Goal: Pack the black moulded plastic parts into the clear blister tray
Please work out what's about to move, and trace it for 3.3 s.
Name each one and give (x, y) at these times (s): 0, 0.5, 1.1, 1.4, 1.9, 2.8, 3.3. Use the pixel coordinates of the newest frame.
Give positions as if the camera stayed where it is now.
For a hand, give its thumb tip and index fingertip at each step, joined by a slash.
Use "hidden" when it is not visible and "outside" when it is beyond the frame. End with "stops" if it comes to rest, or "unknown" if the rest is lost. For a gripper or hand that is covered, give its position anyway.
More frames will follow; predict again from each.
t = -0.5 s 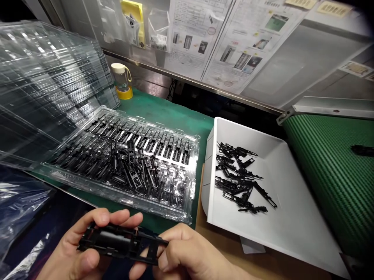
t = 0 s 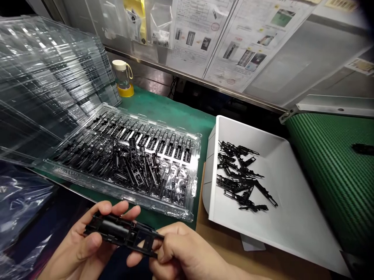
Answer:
bunch of black plastic parts: (123, 233) (124, 224) (116, 228) (115, 218) (93, 225) (93, 239) (104, 229)
black moulded plastic part: hidden (156, 171) (157, 168) (150, 170) (123, 218) (120, 225) hidden
right hand: (163, 260)/(134, 272) (157, 252)/(137, 257) (160, 183)/(162, 186) (169, 177)/(168, 190) (161, 246)/(148, 268) (154, 247)/(129, 266) (143, 183)/(147, 191)

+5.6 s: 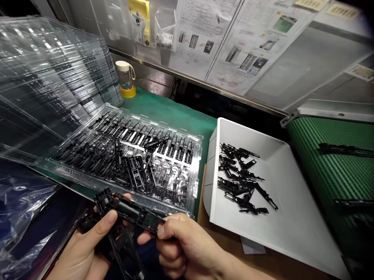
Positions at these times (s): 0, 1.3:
right hand: (163, 237)/(148, 246) (158, 176)/(162, 182)

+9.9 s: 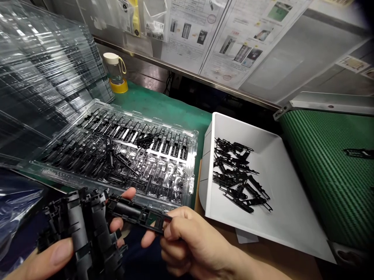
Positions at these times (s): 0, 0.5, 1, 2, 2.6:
bunch of black plastic parts: hidden hidden (113, 221) (131, 228) (105, 227)
black moulded plastic part: (137, 213) (138, 213) (164, 203) (167, 226) (163, 183)
right hand: (171, 238)/(148, 245) (169, 232)/(147, 241) (160, 200)/(155, 200) (147, 237)/(147, 231) (173, 193)/(157, 186)

